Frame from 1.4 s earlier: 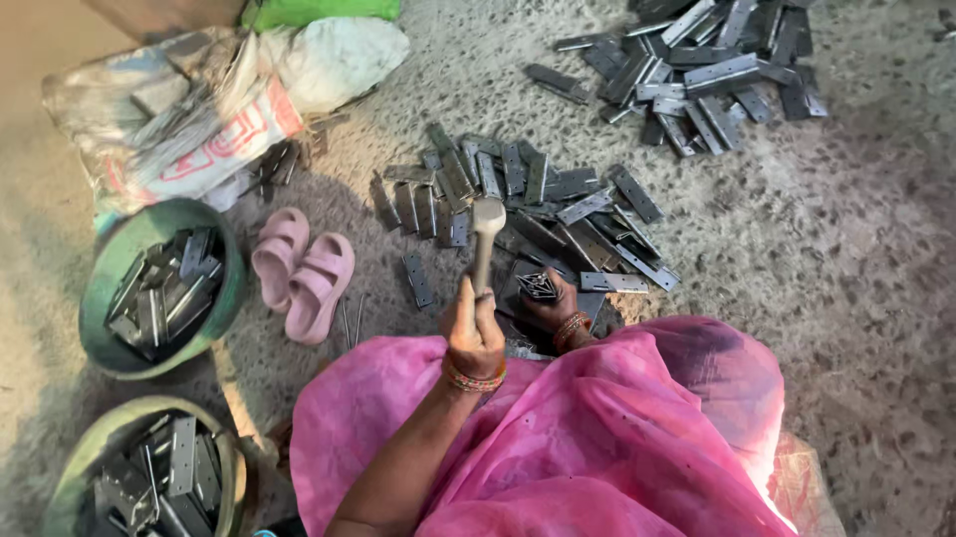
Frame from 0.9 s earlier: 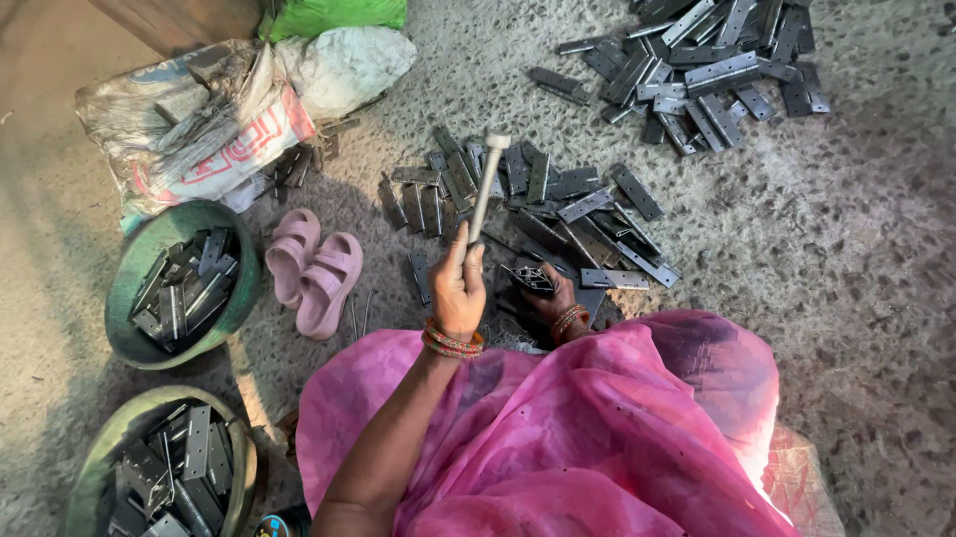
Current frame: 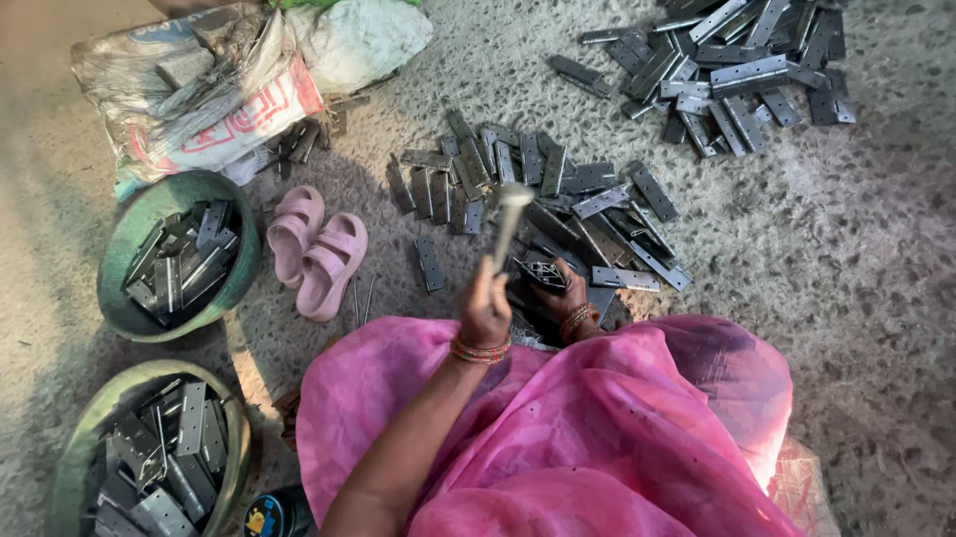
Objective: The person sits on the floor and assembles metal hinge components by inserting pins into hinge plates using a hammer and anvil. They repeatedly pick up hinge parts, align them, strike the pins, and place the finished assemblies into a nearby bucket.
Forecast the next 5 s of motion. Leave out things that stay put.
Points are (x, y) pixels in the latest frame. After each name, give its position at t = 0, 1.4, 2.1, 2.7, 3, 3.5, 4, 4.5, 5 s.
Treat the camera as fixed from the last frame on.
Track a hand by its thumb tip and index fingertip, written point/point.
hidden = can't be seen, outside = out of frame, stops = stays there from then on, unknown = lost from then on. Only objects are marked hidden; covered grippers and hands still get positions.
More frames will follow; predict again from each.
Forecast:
long steel bolt used as a hammer: (503, 236) (489, 266) stops
stack of dark metal hinges: (542, 274) (565, 264) (500, 228) (254, 233) (165, 236) hidden hidden hidden hidden
steel hinge: (429, 264) (429, 264) (429, 264) (429, 264) (429, 264) (429, 264) (425, 252) (445, 265) (535, 279)
left hand: (501, 276)/(492, 249) (556, 288)/(532, 243) (503, 265)/(480, 245) (261, 245)/(247, 226) (167, 202)/(163, 231) (381, 225)/(371, 227) (427, 262)/(418, 251) (452, 244)/(454, 249) (548, 293)/(539, 288)
right hand: (532, 283)/(542, 271) (575, 246)/(577, 238) (497, 213)/(498, 210) (239, 194)/(240, 185) (239, 154)/(239, 127) (680, 196)/(658, 198) (697, 250)/(681, 249) (615, 267)/(610, 269) (569, 290)/(572, 288)

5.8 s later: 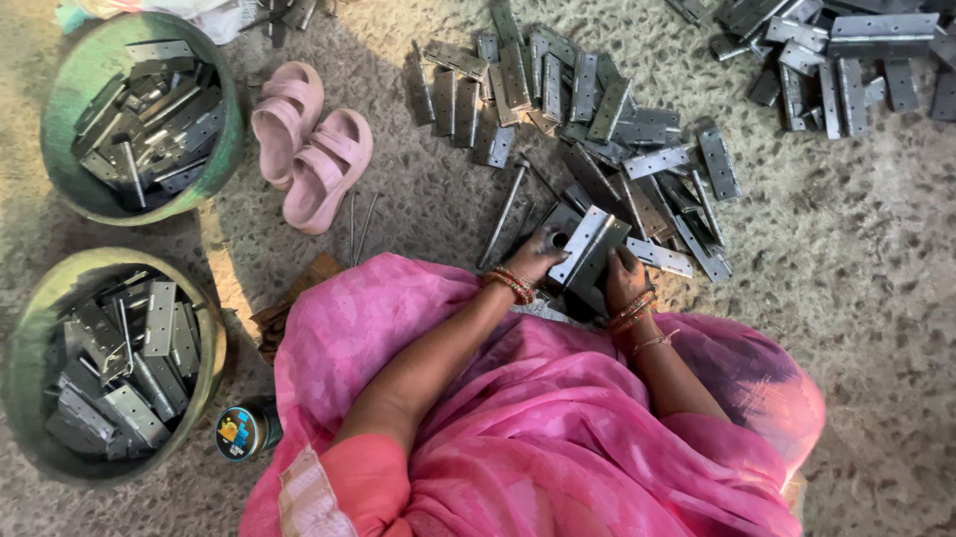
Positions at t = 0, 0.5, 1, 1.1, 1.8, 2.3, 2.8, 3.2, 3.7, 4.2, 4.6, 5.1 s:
steel hinge: (590, 249) (595, 252) (593, 252) (595, 251) (691, 221) (691, 220) (639, 235) (638, 238) (644, 234) (641, 238) (632, 238) (642, 235)
steel hinge: (494, 139) (487, 103) (494, 83) (493, 86) (575, 137) (567, 242) (557, 200) (614, 227) stops
steel hinge: hidden hidden hidden hidden (498, 131) (498, 131) (498, 131) (498, 131) (495, 113) (407, 132) hidden hidden
left hand: (573, 253)/(564, 225) (512, 106)/(497, 102) (503, 97)/(487, 94) (502, 97)/(490, 95) (561, 167)/(554, 142) (570, 265)/(558, 228) (553, 208)/(548, 199) (518, 140)/(506, 129) (508, 146)/(505, 127) (385, 119)/(390, 106) (318, 72)/(308, 51) (504, 90)/(485, 71)
right hand: (610, 247)/(603, 251) (592, 251)/(600, 242) (595, 251)/(608, 244) (595, 251)/(606, 245) (694, 217)/(709, 211) (694, 212)/(707, 203) (653, 204)/(644, 204) (623, 223)/(627, 223) (631, 224)/(636, 227) (627, 230)/(635, 225) (623, 232)/(629, 228) (627, 232)/(628, 235)

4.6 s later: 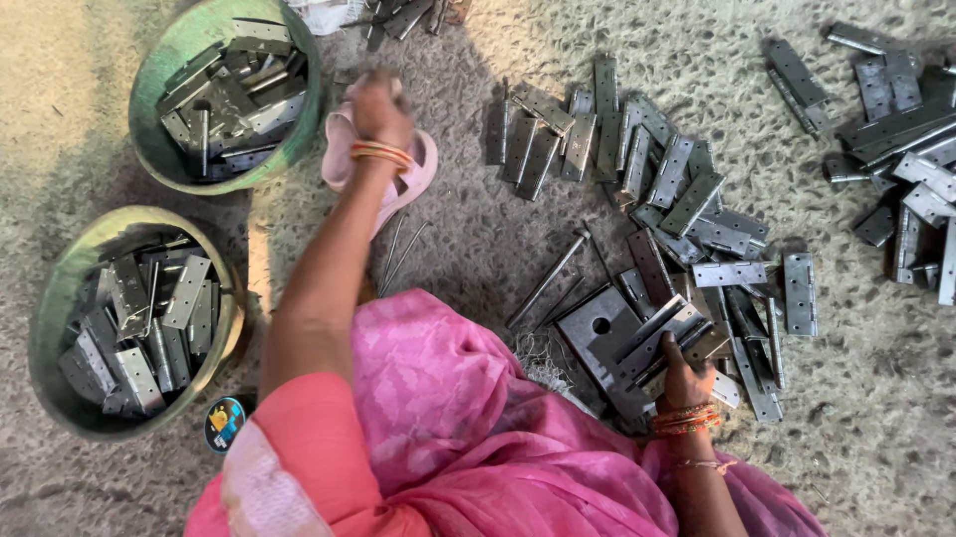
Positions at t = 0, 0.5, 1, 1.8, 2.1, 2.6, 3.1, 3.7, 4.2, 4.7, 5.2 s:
steel hinge: (677, 349) (689, 352) (681, 349) (759, 369) (754, 355) (747, 354) (738, 354) (729, 360) (719, 364) (784, 382) (789, 376)
steel hinge: (654, 331) (662, 332) (654, 330) (749, 334) (739, 326) (732, 326) (721, 329) (708, 335) (697, 334) (777, 347) (785, 343)
steel hinge: (580, 146) (580, 137) (569, 164) (607, 322) (601, 303) (606, 308) (391, 132) (273, 71) stops
steel hinge: (538, 164) (538, 164) (538, 164) (538, 164) (538, 164) (538, 164) (538, 164) (543, 147) (538, 153) (641, 260) (613, 343)
left hand: (400, 94)/(395, 73) (581, 151)/(568, 127) (554, 192)/(550, 189) (581, 344)/(596, 304) (599, 319)/(589, 287) (591, 319)/(588, 307) (385, 130)/(384, 134) (546, 163)/(541, 159) (540, 170)/(528, 159) (593, 273)/(621, 246) (589, 350)/(600, 329)
right hand: (668, 337)/(676, 333) (673, 339)/(673, 341) (668, 337)/(670, 334) (770, 348)/(771, 348) (756, 335)/(755, 333) (750, 334)/(758, 332) (738, 333)/(746, 331) (726, 343)/(735, 339) (718, 340)/(713, 345) (794, 357)/(795, 352) (802, 358)/(798, 352)

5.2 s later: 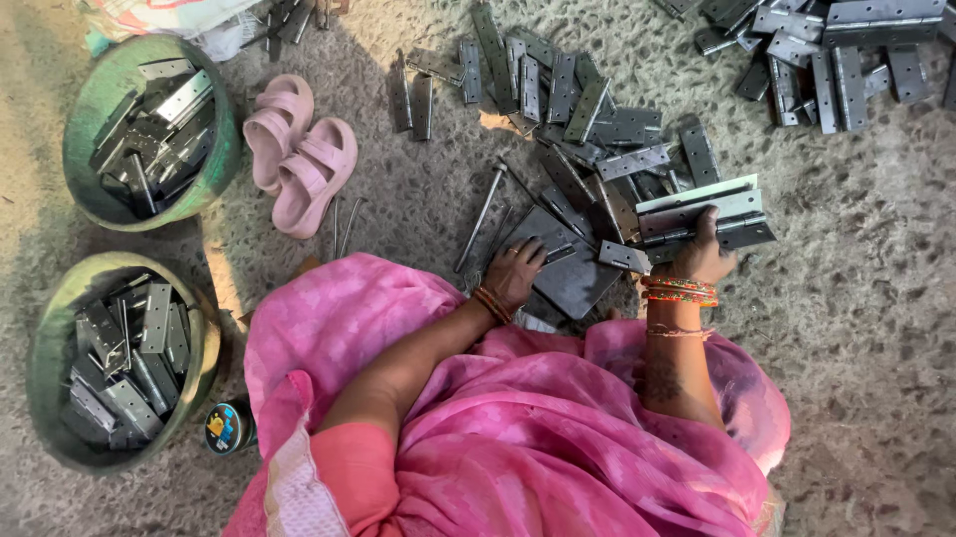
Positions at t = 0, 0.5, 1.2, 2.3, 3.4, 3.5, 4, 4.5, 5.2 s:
long steel bolt used as a hammer: (480, 216) (480, 216) (489, 200) (554, 215) (446, 207) stops
steel hinge: (710, 233) (620, 224) (577, 234) (581, 242) (518, 190) (492, 186) (127, 153) hidden hidden
steel hinge: (698, 204) (603, 211) hidden hidden hidden hidden hidden hidden hidden
steel hinge: (553, 254) (575, 196) hidden hidden hidden hidden hidden hidden hidden
steel hinge: (423, 107) (423, 107) (423, 107) (423, 107) (423, 107) (423, 107) (423, 107) (423, 97) (458, 161)
left hand: (538, 269)/(543, 248) (559, 191)/(550, 181) (475, 234)/(470, 223) (525, 262)/(524, 239) (519, 219)/(530, 206) (495, 203)/(509, 199) (126, 113)/(171, 114) (427, 121)/(418, 121) (470, 140)/(468, 150)
right hand: (713, 211)/(712, 210) (662, 202)/(623, 186) (561, 239)/(572, 220) (567, 251)/(583, 228) (518, 174)/(532, 173) (493, 151)/(504, 154) (666, 216)/(665, 208) (617, 230)/(615, 225) (579, 230)/(584, 223)

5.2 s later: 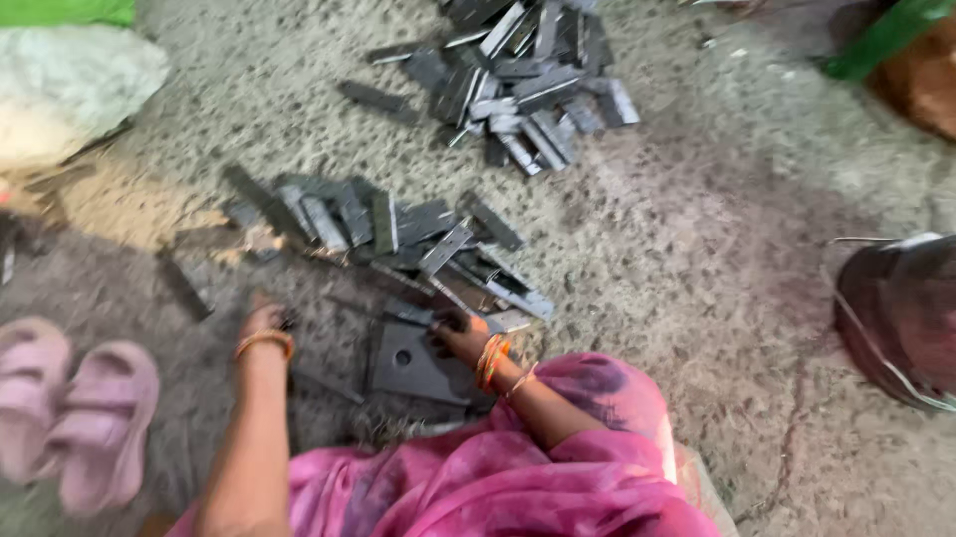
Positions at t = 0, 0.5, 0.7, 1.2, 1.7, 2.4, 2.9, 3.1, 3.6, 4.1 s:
steel hinge: (281, 318) (367, 350) (402, 345) (433, 332) (448, 315) (446, 317) (440, 318) (472, 303) (472, 311) (481, 294)
steel hinge: hidden (320, 223) (320, 223) (320, 223) (314, 215) (315, 258) (422, 305) (446, 306) (446, 313) (458, 292)
steel hinge: hidden hidden hidden hidden hidden (305, 211) (305, 211) (305, 211) (285, 229) (350, 305)
left hand: (283, 293)/(286, 302) (375, 366)/(368, 345) (412, 376)/(397, 362) (420, 340)/(417, 336) (333, 235)/(318, 222) (327, 279)/(302, 273) (398, 319)/(390, 305) (337, 264)/(324, 267) (310, 243)/(275, 249) (356, 313)/(359, 307)
right hand: (432, 324)/(433, 314) (421, 345)/(421, 340) (421, 339)/(423, 345) (439, 318)/(432, 318) (447, 313)/(450, 298) (441, 316)/(440, 311) (447, 292)/(442, 305) (454, 300)/(459, 304) (455, 308)/(459, 308) (467, 287)/(472, 286)

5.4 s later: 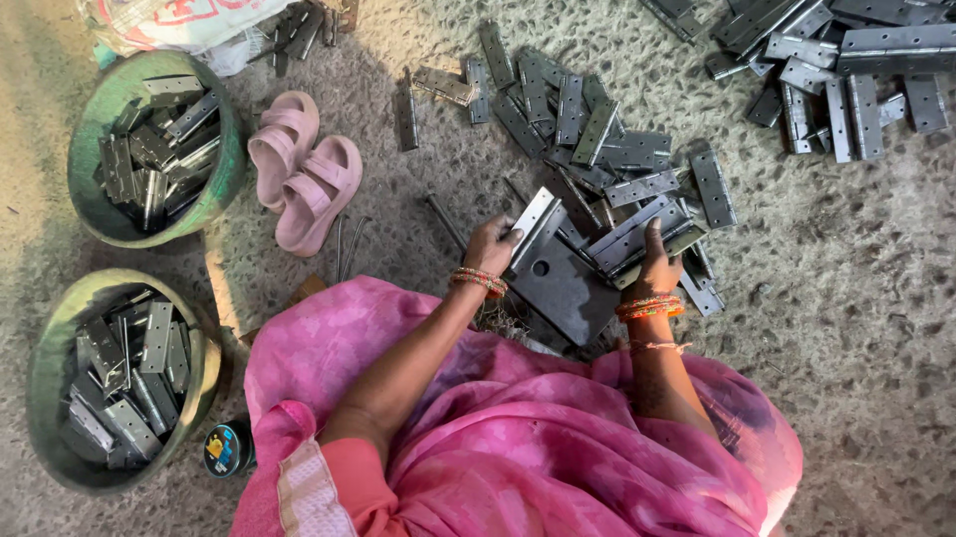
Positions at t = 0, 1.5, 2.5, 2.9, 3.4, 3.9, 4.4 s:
steel hinge: (657, 251) (699, 254) (668, 249) (608, 263) (634, 256) (643, 252) (633, 254)
steel hinge: (635, 234) (688, 237) (658, 235) (599, 251) hidden hidden hidden
steel hinge: (533, 231) (686, 227) (652, 226) (593, 245) hidden hidden hidden
greenish steel hinge: (595, 133) (563, 185) (538, 273) (551, 245) (608, 236) (618, 231) (621, 236)
steel hinge: (569, 109) (569, 109) (569, 109) (569, 109) (567, 99) (551, 156) (556, 171)
left hand: (525, 233)/(520, 223) (541, 214)/(543, 183) (530, 280)/(528, 252) (547, 235)/(549, 225) (580, 121)/(555, 96) (545, 155)/(535, 153) (554, 164)/(555, 150)
right hand: (660, 220)/(661, 221) (692, 237)/(698, 245) (658, 231)/(663, 233) (633, 231)/(605, 223) (624, 242)/(623, 238) (625, 233)/(631, 227) (669, 226)/(638, 212)

